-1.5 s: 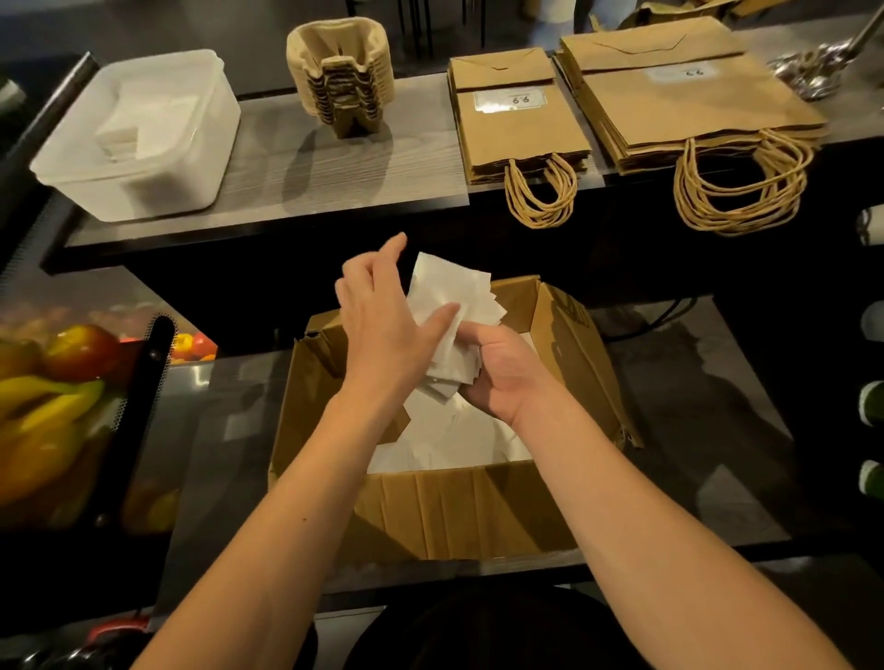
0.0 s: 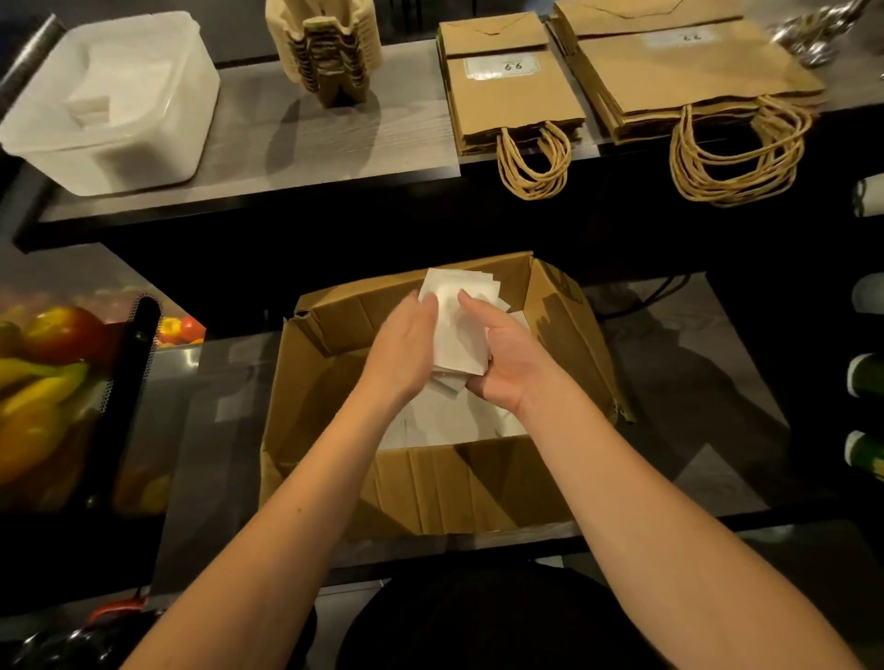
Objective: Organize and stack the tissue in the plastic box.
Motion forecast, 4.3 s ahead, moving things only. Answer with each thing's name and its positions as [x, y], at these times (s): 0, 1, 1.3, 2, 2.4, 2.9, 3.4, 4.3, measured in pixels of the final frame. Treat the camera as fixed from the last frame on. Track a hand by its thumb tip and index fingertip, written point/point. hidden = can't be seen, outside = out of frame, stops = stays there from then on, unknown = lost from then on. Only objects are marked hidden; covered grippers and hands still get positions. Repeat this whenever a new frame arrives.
stack of white tissues: [460, 323] [520, 369] [531, 354] [503, 353] [491, 345] [491, 343] [542, 370] [547, 366]
small bunch of white tissues: hidden [443, 350] [434, 313] [474, 329] hidden hidden hidden hidden
handful of white tissues: hidden hidden hidden hidden hidden hidden [489, 345] [473, 330]
left hand: [438, 301]/[441, 298] [450, 359]/[431, 353] [440, 324]/[434, 305] [476, 337]/[458, 316] [472, 316]/[459, 306] [492, 316]/[476, 278] [483, 326]/[459, 334] [479, 330]/[454, 309]
right hand: [456, 303]/[449, 303] [505, 354]/[522, 356] [519, 345]/[524, 341] [511, 326]/[491, 336] [523, 317]/[483, 323] [528, 306]/[484, 324] [528, 359]/[552, 355] [534, 356]/[551, 352]

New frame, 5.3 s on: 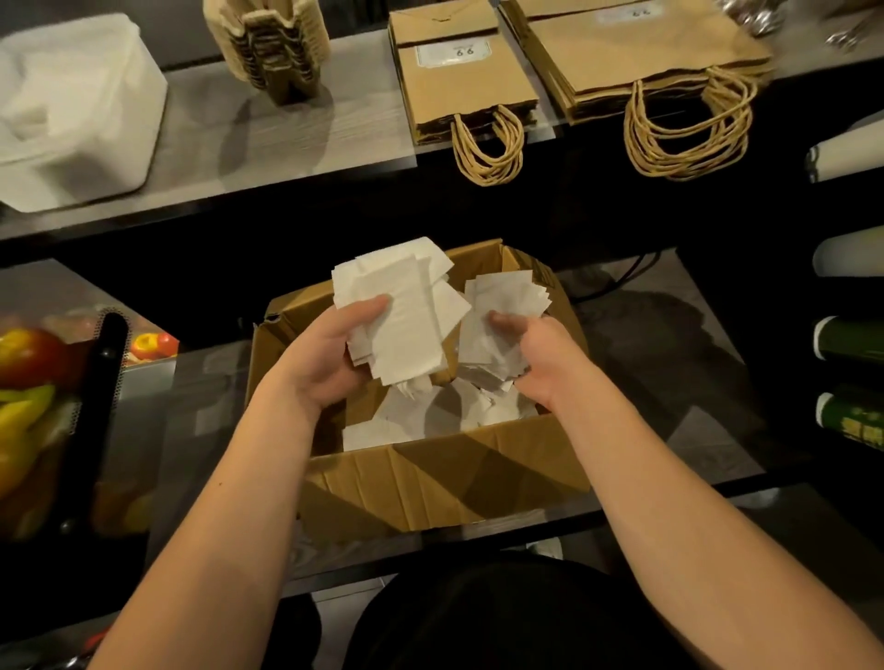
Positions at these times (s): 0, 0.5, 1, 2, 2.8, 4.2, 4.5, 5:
stack of white tissues: [500, 323] [462, 281] [495, 277] [466, 302] [460, 307] [463, 296] [454, 292] [460, 283]
handful of white tissues: [398, 309] [420, 331] [407, 325] [396, 299] [409, 284] [357, 266] [406, 278] [419, 299]
left hand: [390, 311]/[401, 293] [437, 322]/[432, 296] [414, 329]/[415, 303] [404, 291]/[402, 263] [419, 261]/[402, 238] [356, 245]/[332, 227] [417, 251]/[375, 234] [456, 323]/[413, 257]
right hand: [484, 319]/[488, 317] [487, 247]/[446, 267] [485, 268]/[480, 259] [449, 310]/[436, 290] [455, 271]/[429, 280] [449, 290]/[441, 283] [468, 245]/[428, 267] [456, 274]/[443, 274]

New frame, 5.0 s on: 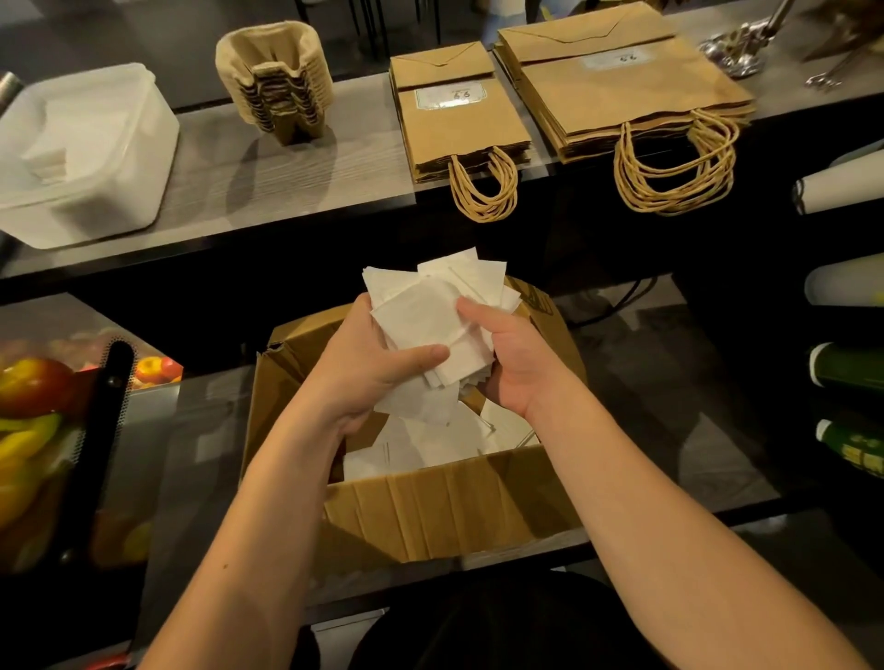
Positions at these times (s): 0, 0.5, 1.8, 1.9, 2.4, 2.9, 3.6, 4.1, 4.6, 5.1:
stack of white tissues: [459, 315] [460, 311] [455, 315] [458, 323] [444, 323] [434, 333] [445, 309] [437, 338] [429, 330] [444, 323]
handful of white tissues: [418, 332] [424, 325] [354, 285] [396, 292] [368, 277] [376, 275] [384, 282] [388, 287] [425, 293] hidden
left hand: [454, 356]/[413, 290] [451, 355]/[397, 283] [358, 276]/[329, 232] [397, 286]/[359, 235] [375, 274]/[360, 247] [386, 279]/[380, 248] [475, 317]/[420, 287] [368, 283]/[373, 269] [417, 289]/[398, 272] [408, 356]/[394, 335]
right hand: [454, 307]/[442, 305] [468, 291]/[455, 287] [454, 298]/[439, 304] [461, 283]/[431, 296] [441, 300]/[427, 296] [427, 308]/[418, 312] [430, 310]/[426, 311] [425, 312]/[429, 309] [435, 293]/[414, 304] [449, 290]/[448, 286]

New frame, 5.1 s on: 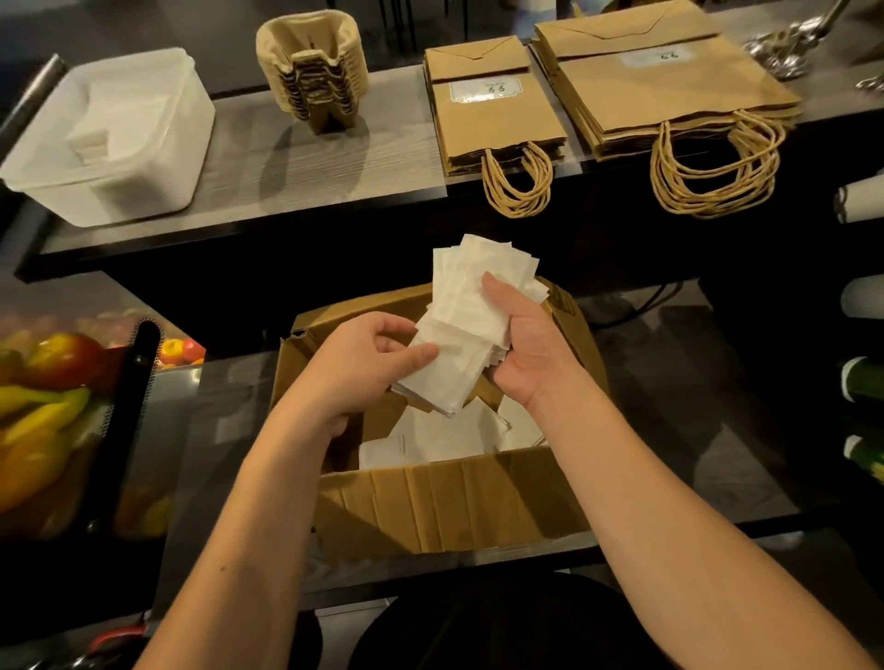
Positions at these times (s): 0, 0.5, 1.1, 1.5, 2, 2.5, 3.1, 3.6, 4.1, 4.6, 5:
stack of white tissues: [470, 318] [441, 315] [358, 232] [284, 95] [287, 126] [300, 140] [306, 142] [299, 143] stops
left hand: [433, 348]/[420, 327] [427, 299]/[400, 266] [341, 204]/[335, 193] [274, 126]/[176, 97] [292, 150]/[214, 64] [285, 176]/[261, 105] [308, 196]/[304, 93] [286, 173]/[234, 83] [280, 183]/[258, 86] [264, 169]/[202, 72] [290, 172]/[241, 85]
right hand: [477, 285]/[474, 281] [483, 261]/[430, 282] [332, 202]/[361, 197] [292, 123]/[305, 70] [299, 157]/[295, 70] [308, 170]/[311, 85] [301, 181]/[312, 83] [288, 163]/[311, 71] [304, 172]/[308, 80] [302, 168]/[312, 87] [294, 170]/[310, 81]

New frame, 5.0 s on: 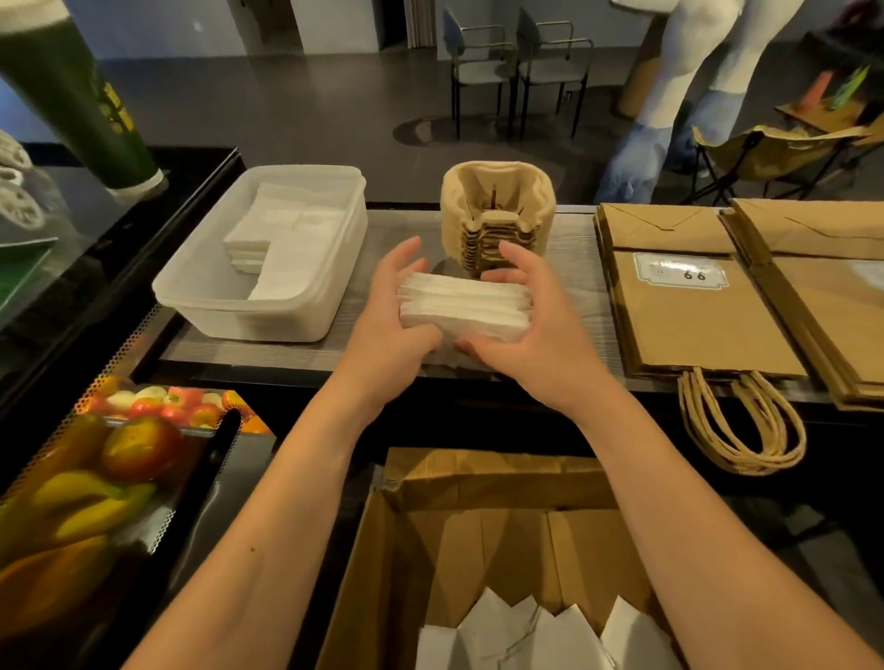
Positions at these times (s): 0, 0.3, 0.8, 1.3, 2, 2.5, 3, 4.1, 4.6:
stack of white tissues: [464, 309] [469, 305] [490, 305] [461, 304] [462, 302] [460, 306] [459, 303] [464, 311] [420, 339]
left hand: [448, 336]/[422, 238] [441, 343]/[454, 248] [464, 361]/[515, 255] [431, 342]/[406, 241] [456, 341]/[430, 234] [456, 340]/[440, 257] [451, 334]/[445, 257] [459, 340]/[449, 272] [401, 329]/[388, 279]
right hand: [455, 338]/[495, 243] [464, 343]/[506, 240] [470, 345]/[496, 257] [452, 339]/[492, 247] [457, 339]/[480, 277] [459, 340]/[480, 271] [455, 333]/[475, 271] [462, 347]/[483, 273] [422, 348]/[438, 271]

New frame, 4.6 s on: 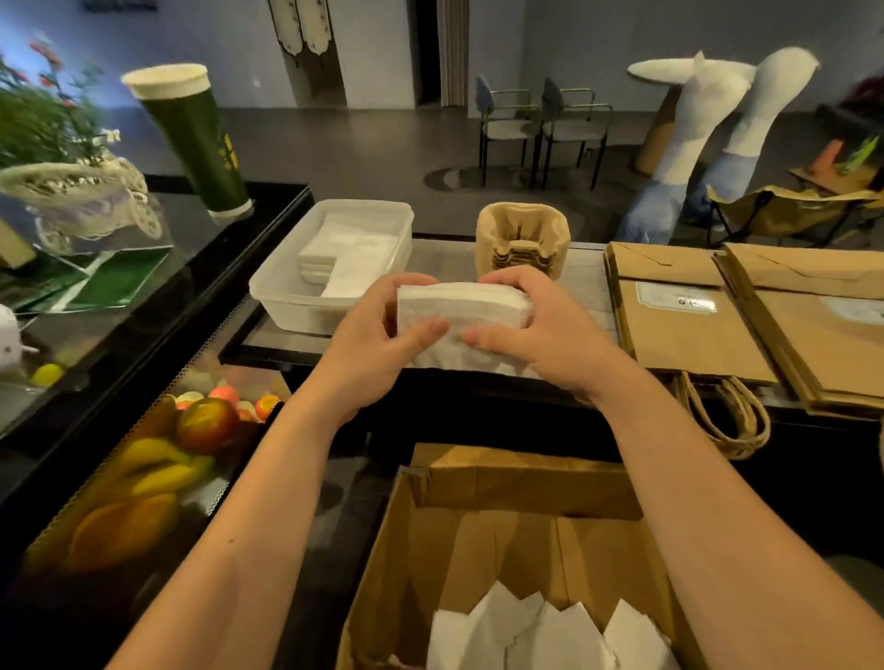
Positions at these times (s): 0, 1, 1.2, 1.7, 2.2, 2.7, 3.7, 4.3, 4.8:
stack of white tissues: [463, 325] [294, 250] [299, 263] [305, 265] [311, 273] [341, 275] [325, 266] stops
left hand: [447, 319]/[440, 281] [287, 256]/[265, 243] [293, 263]/[272, 256] [327, 273]/[305, 273] [306, 311]/[297, 295] [313, 280]/[336, 244] [380, 285]/[378, 257] [406, 275]/[418, 231] [553, 529]/[565, 495]
right hand: [463, 334]/[477, 279] [308, 246]/[300, 243] [304, 253]/[304, 252] [308, 271]/[316, 261] [318, 254]/[335, 260] [370, 258]/[373, 260] [385, 267]/[380, 268] [409, 252]/[395, 261] [542, 510]/[541, 530]

